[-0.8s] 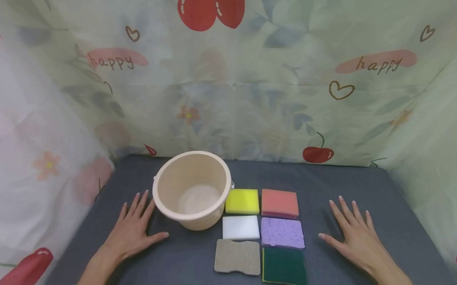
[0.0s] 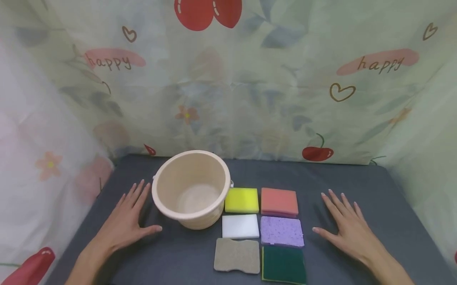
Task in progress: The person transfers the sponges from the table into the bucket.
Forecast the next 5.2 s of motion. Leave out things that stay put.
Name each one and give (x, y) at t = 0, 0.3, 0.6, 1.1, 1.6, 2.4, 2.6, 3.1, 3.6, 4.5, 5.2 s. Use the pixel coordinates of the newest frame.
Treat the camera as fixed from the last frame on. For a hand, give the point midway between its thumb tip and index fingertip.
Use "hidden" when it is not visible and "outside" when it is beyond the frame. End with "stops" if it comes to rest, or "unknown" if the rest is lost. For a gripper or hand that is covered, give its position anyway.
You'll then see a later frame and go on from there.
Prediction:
pink sponge: (279, 202) (279, 202) (279, 202) (279, 202) (279, 202) (278, 200) (279, 197) (277, 189) (272, 183) (227, 168) (200, 170)
left hand: (159, 203) (160, 199) (160, 196) (163, 194) (164, 188) (167, 185) stops
right hand: (314, 208) (309, 205) (303, 201) (292, 198) (284, 199) (283, 197) (283, 193) (282, 187) (277, 179) (234, 165) (207, 166)

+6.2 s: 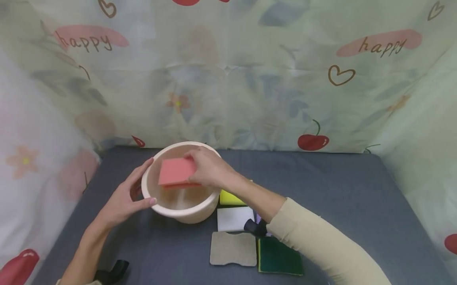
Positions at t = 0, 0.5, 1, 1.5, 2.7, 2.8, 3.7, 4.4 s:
pink sponge: (179, 173) (184, 177) (187, 187) (193, 190) stops
right hand: (188, 167) (194, 173) (192, 175) (181, 174) (215, 171) (219, 172) (257, 188) (275, 202)

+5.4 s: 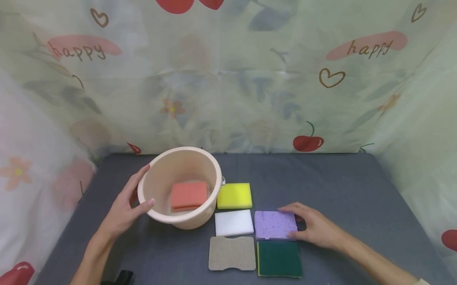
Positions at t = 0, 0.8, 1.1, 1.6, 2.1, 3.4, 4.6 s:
purple sponge: (276, 225) (276, 225) (277, 219) (280, 214) (279, 207) (246, 188) (198, 171)
right hand: (279, 219) (277, 220) (278, 216) (282, 210) (285, 200) (256, 180) (211, 169)

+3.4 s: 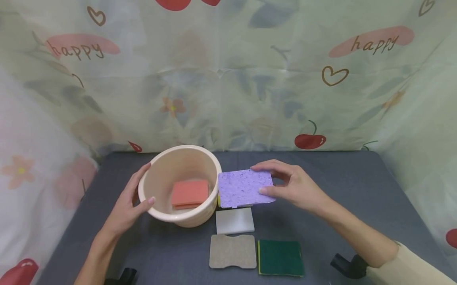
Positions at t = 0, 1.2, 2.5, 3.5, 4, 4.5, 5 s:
purple sponge: (246, 188) (198, 171) (178, 184) (178, 193) (186, 202) stops
right hand: (256, 179) (211, 169) (188, 177) (187, 185) (184, 187) (191, 185) (217, 187)

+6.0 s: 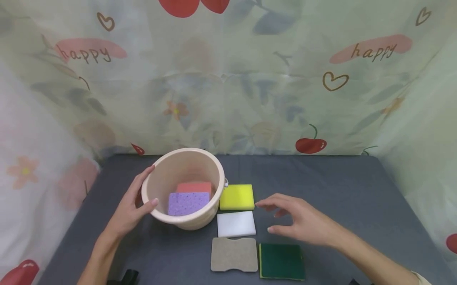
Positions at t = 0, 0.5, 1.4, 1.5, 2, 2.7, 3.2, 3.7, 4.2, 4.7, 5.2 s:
green and yellow scouring sponge: (281, 261) (281, 261) (281, 261) (281, 261) (282, 261) (280, 246) (272, 232) (262, 222) (250, 211) (237, 194) (220, 184)
right hand: (261, 215) (272, 230) (279, 255) (278, 256) (276, 257) (274, 242) (270, 231) (262, 221) (250, 208) (238, 194) (221, 183)

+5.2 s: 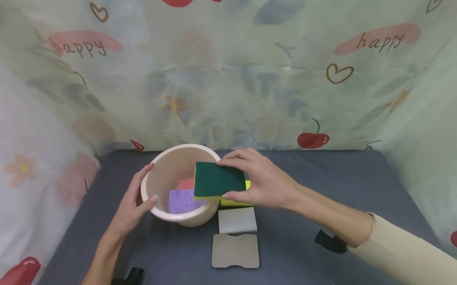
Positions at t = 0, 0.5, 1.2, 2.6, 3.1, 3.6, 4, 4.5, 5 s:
green and yellow scouring sponge: (220, 180) (204, 171) (187, 165) (183, 175) (189, 180) (193, 177) stops
right hand: (222, 180) (206, 170) (192, 163) (187, 171) (186, 171) (191, 166) (206, 163) (219, 164) (237, 169)

